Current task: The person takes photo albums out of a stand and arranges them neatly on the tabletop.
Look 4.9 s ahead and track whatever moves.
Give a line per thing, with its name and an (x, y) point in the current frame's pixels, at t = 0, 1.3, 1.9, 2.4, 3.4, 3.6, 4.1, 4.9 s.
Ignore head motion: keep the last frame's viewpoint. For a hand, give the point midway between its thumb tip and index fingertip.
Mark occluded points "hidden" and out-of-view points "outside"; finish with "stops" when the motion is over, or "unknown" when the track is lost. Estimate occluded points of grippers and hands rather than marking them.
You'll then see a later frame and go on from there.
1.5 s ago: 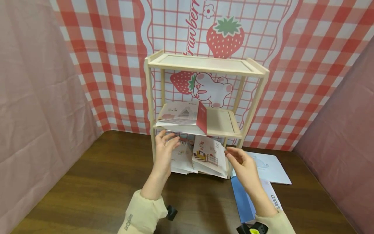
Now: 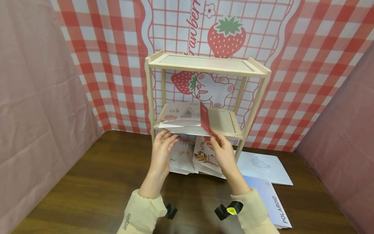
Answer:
white album with red spine: (185, 118) (188, 122) (189, 124) (190, 126) (192, 132) (192, 134) (194, 139) (195, 142)
left hand: (175, 132) (174, 135) (174, 136) (175, 139) (177, 142) (177, 143) (180, 145) (182, 146)
right hand: (214, 133) (222, 136) (221, 141) (221, 146) (221, 154) (221, 156) (223, 160) (219, 157)

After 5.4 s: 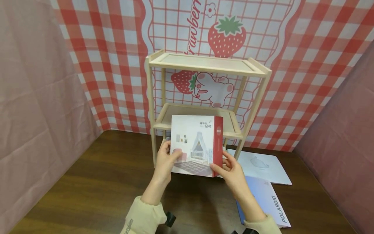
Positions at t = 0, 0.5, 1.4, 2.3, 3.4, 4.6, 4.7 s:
white album with red spine: (197, 145) (197, 151) (198, 164) (203, 175) (207, 187) (212, 201) (212, 201)
left hand: (183, 147) (185, 149) (186, 153) (192, 160) (195, 168) (197, 177) (198, 178)
right hand: (218, 157) (219, 160) (222, 166) (226, 172) (229, 177) (233, 191) (233, 191)

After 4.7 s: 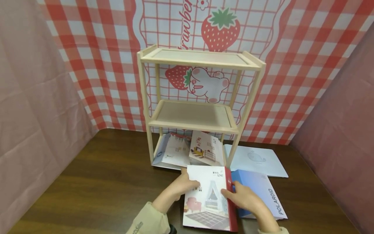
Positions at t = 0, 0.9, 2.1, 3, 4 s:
left hand: (195, 174) (195, 179) (196, 180) (200, 184) (196, 179)
right hand: (230, 187) (227, 191) stops

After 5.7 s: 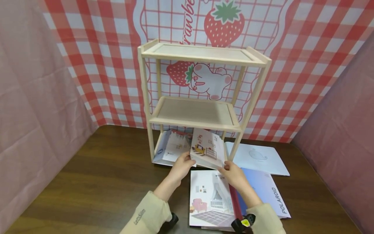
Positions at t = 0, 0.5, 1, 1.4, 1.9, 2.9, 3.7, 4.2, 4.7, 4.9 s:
white album with yellow armchair picture: (207, 148) (207, 148) (206, 148) (206, 148) (206, 149) (206, 153) (206, 157) (206, 159) (204, 161) (203, 162)
left hand: (196, 155) (196, 154) (196, 153) (194, 151) (195, 153) (191, 156) (189, 160) stops
right hand: (225, 164) (223, 164) (224, 162) (226, 161) (226, 164) (225, 167) (225, 172) (225, 174) (225, 177) (224, 178)

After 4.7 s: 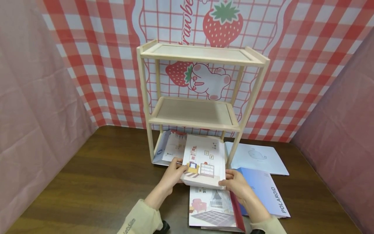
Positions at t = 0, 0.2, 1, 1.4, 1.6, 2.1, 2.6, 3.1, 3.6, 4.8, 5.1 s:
white album with yellow armchair picture: (204, 161) (203, 162) (200, 165) (197, 168) (195, 169) (189, 172) (185, 176) (180, 182) (176, 187) (163, 196) (162, 195)
left hand: (190, 163) (190, 161) (187, 164) (184, 162) (182, 162) (178, 166) (174, 169) (170, 175) (166, 180) (153, 189) (151, 187)
right hand: (224, 177) (224, 178) (222, 180) (220, 182) (218, 184) (218, 181) (215, 181) (210, 185) (206, 189) (194, 200) (191, 199)

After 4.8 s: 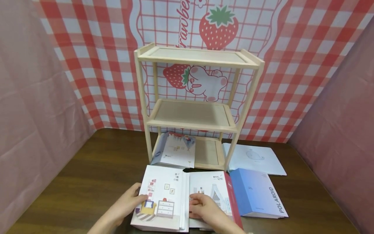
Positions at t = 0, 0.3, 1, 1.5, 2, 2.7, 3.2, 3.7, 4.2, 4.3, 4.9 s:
left hand: (151, 191) (149, 189) (149, 188) (152, 192) (151, 191) (152, 164) (156, 164) stops
right hand: (192, 201) (189, 201) (186, 203) (186, 202) (188, 199) (199, 175) (203, 165) (202, 162) stops

